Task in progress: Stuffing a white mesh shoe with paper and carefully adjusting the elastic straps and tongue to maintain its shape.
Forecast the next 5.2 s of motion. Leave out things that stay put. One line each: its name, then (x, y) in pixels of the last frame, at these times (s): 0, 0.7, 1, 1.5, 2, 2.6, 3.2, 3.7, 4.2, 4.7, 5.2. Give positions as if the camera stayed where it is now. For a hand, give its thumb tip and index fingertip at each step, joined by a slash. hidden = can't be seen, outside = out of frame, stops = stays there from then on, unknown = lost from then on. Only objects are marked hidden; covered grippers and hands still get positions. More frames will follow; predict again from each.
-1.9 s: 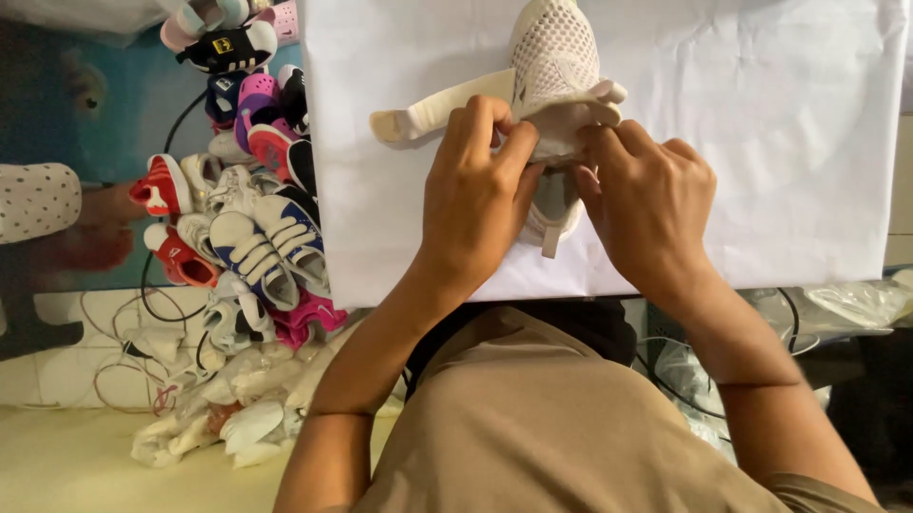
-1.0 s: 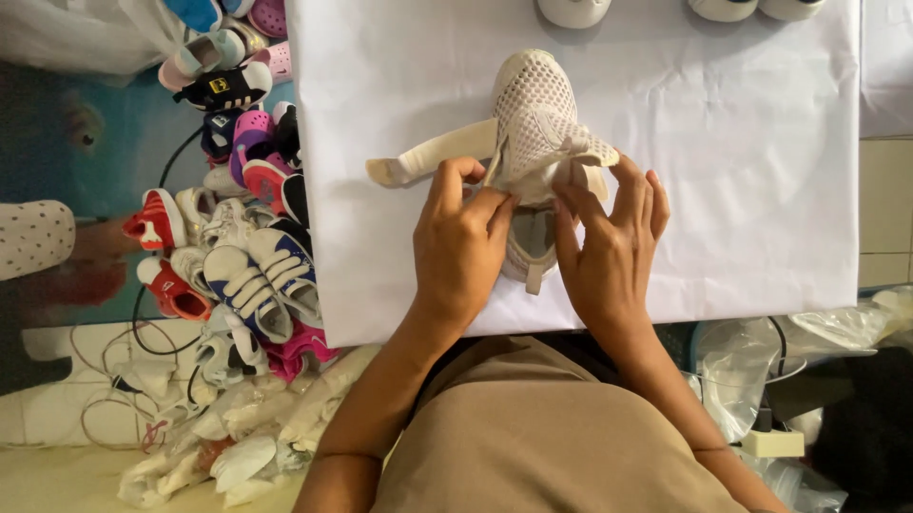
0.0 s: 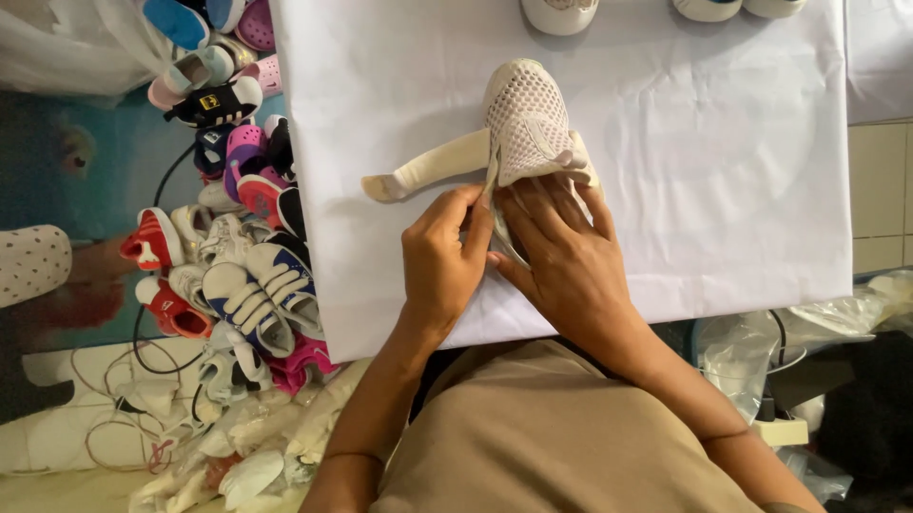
white mesh shoe with straps: (531, 160) (528, 172) (528, 175) (535, 174) (534, 181) (533, 181) (541, 199) (536, 219) (536, 251) stops
left hand: (483, 195)/(488, 188) (487, 211)/(486, 206) (482, 209)/(481, 189) (545, 181)/(569, 151) (534, 180)/(558, 167) (486, 217)/(536, 202) (543, 194)/(559, 172) (545, 232)/(570, 205) (553, 288)/(570, 277) (548, 278)/(566, 269) (552, 285)/(571, 269)
right hand: (480, 248)/(499, 189) (519, 247)/(542, 184) (507, 261)/(548, 186) (504, 246)/(543, 195) (569, 203)/(560, 193) (597, 180)/(588, 171) (592, 188)/(584, 183) (593, 208)/(584, 208) (597, 254)/(590, 254) (596, 267)/(587, 260) (590, 257)/(585, 260)

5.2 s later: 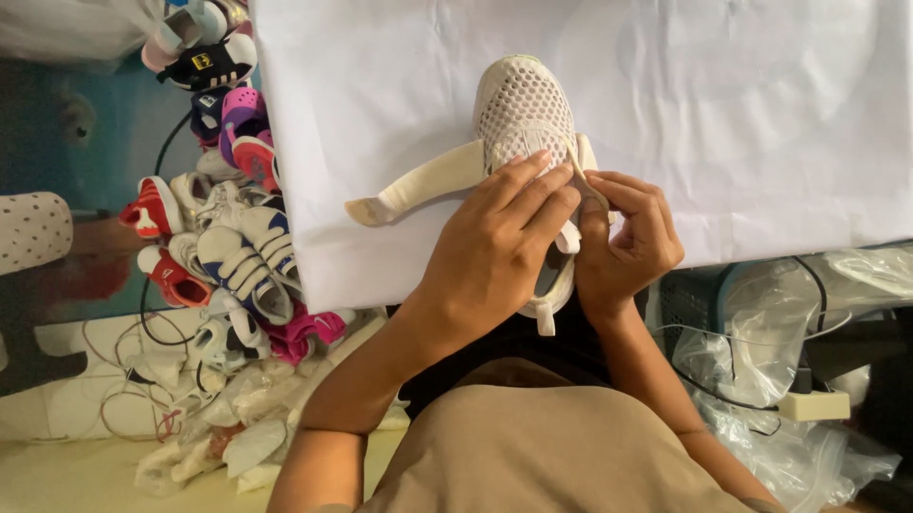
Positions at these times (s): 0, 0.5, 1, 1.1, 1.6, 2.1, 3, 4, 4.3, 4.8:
left hand: (551, 213)/(573, 193) (532, 229)/(562, 196) (530, 229)/(478, 182) (529, 230)/(473, 188) (502, 212)/(502, 226) (480, 217)/(475, 245) (478, 217)/(487, 207) (492, 157)/(485, 177) (494, 149)/(483, 176) (491, 145)/(475, 184)
right hand: (597, 184)/(591, 186) (601, 196)/(590, 188) (591, 191)/(590, 181) (592, 191)/(590, 181) (530, 237)/(526, 172) (550, 220)/(521, 217) (539, 210)/(524, 222) (525, 234)/(514, 219) (528, 219)/(525, 212) (522, 229)/(536, 208)

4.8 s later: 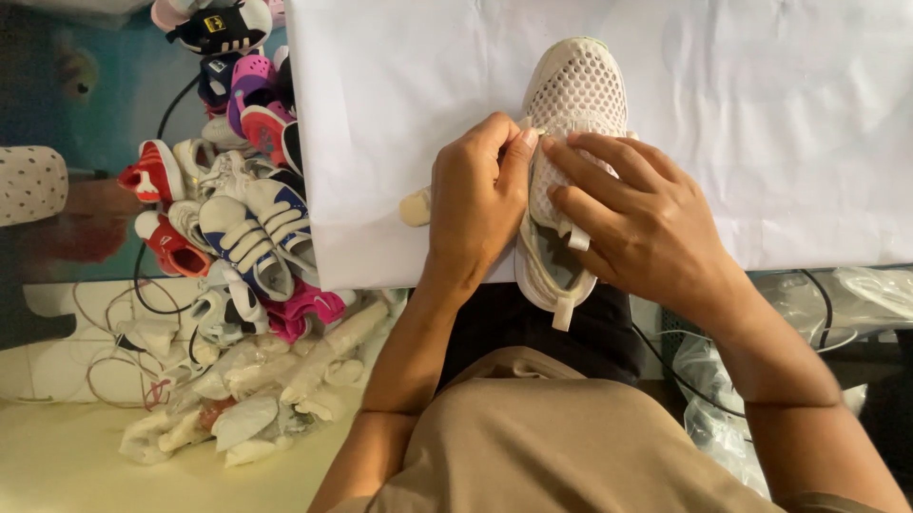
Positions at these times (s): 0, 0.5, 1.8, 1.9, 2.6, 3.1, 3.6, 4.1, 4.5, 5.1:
white mesh shoe with straps: (571, 170) (571, 168) (578, 132) (577, 133) (573, 140) (572, 137) (559, 120) (563, 124) (583, 137) (581, 143)
left hand: (527, 130)/(506, 170) (523, 195)/(531, 165) (571, 150)/(582, 172) (574, 147)/(605, 133) (553, 186)/(573, 162) (541, 182)/(541, 196) (521, 189)/(525, 190) (469, 160)/(451, 107) (443, 152)/(425, 110) (527, 145)/(513, 168)
right hand: (554, 221)/(568, 200) (561, 205)/(549, 196) (626, 155)/(601, 161) (615, 155)/(603, 163) (618, 166)/(601, 174) (620, 174)/(609, 182) (571, 142)/(552, 111) (577, 148)/(540, 134) (538, 208)/(546, 146) (541, 197)/(551, 142)

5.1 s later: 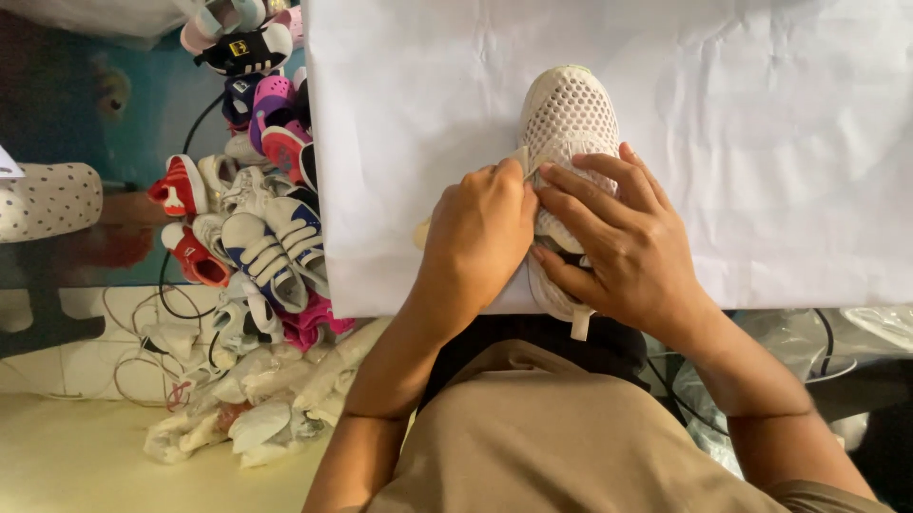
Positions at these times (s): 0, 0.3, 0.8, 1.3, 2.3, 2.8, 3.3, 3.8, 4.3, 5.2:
white mesh shoe with straps: (571, 190) (572, 186) (567, 185) (554, 146) (550, 146) (557, 143) (565, 151) (577, 148) (569, 154) (559, 157)
left hand: (523, 185)/(510, 206) (516, 181)/(510, 204) (526, 184)/(523, 209) (519, 184)/(509, 137) (429, 181)/(404, 136) (405, 180)/(397, 178) (458, 157)/(448, 150) (589, 156)/(589, 131) (405, 121)/(405, 112) (562, 222)/(540, 218)
right hand: (530, 242)/(540, 193) (539, 235)/(541, 205) (534, 226)/(538, 193) (518, 180)/(522, 134) (528, 239)/(535, 167) (509, 239)/(515, 198) (603, 225)/(625, 174) (627, 228)/(626, 222) (655, 247)/(666, 258) (592, 209)/(629, 183)

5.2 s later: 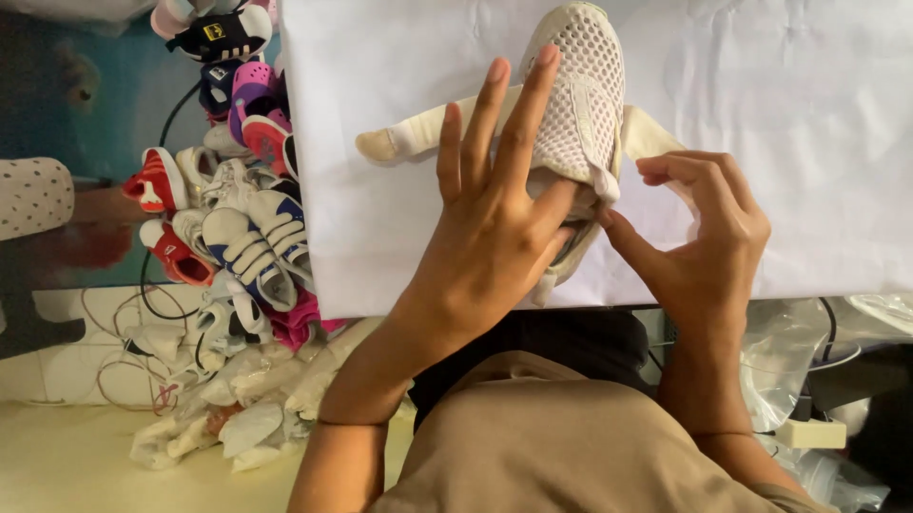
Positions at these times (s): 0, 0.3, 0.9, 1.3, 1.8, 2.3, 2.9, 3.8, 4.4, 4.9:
white mesh shoe with straps: (569, 143) (565, 142) (569, 140) (569, 140) (567, 143) (567, 144) (547, 140) (550, 138) (550, 145) (544, 143)
left hand: (571, 214)/(550, 210) (590, 170)/(579, 180) (569, 155)/(554, 171) (572, 185)/(551, 210) (528, 191)/(499, 205) (526, 167)/(513, 192) (535, 200)/(554, 215) (510, 192)/(542, 186) (599, 196)/(570, 122) (517, 204)/(474, 193)
right hand: (605, 199)/(646, 170) (598, 197)/(626, 164) (604, 187)/(624, 158) (609, 184)/(625, 159) (597, 207)/(633, 222) (559, 212)/(609, 207) (585, 189)/(588, 197) (607, 169)/(601, 183) (593, 185)/(610, 186) (550, 177)/(525, 111)

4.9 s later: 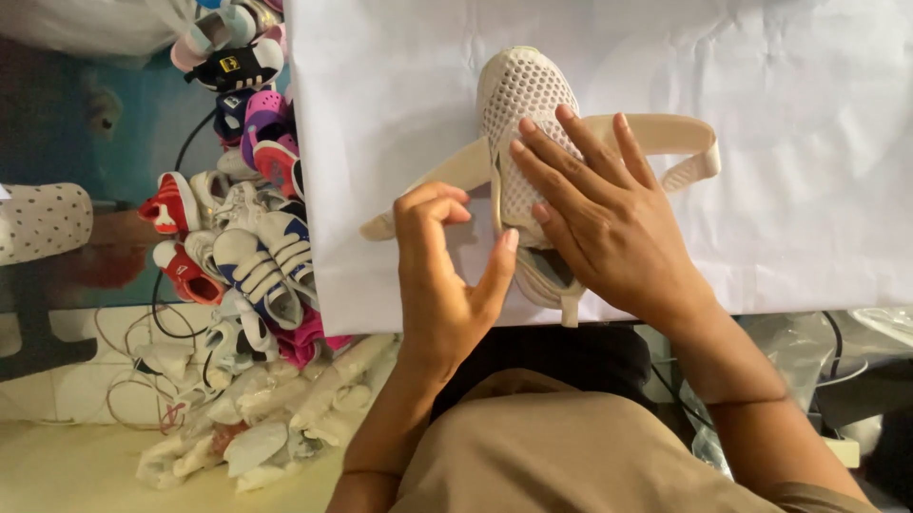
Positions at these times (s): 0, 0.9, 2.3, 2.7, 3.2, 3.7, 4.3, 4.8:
white mesh shoe with straps: (532, 174) (554, 178) (552, 185) (550, 179) (547, 177) (548, 188) stops
left hand: (506, 232)/(466, 221) (508, 203)/(481, 232) (536, 197)/(564, 169) (561, 228)/(573, 192) (546, 222)/(564, 201) (511, 225)/(494, 217) (514, 199)/(499, 210) (489, 169)/(474, 207)
right hand: (538, 205)/(514, 146) (522, 226)/(520, 161) (594, 216)/(591, 176) (621, 202)/(600, 170) (599, 206)/(560, 176) (609, 233)/(544, 191) (593, 224)/(523, 180) (589, 221)/(525, 181)

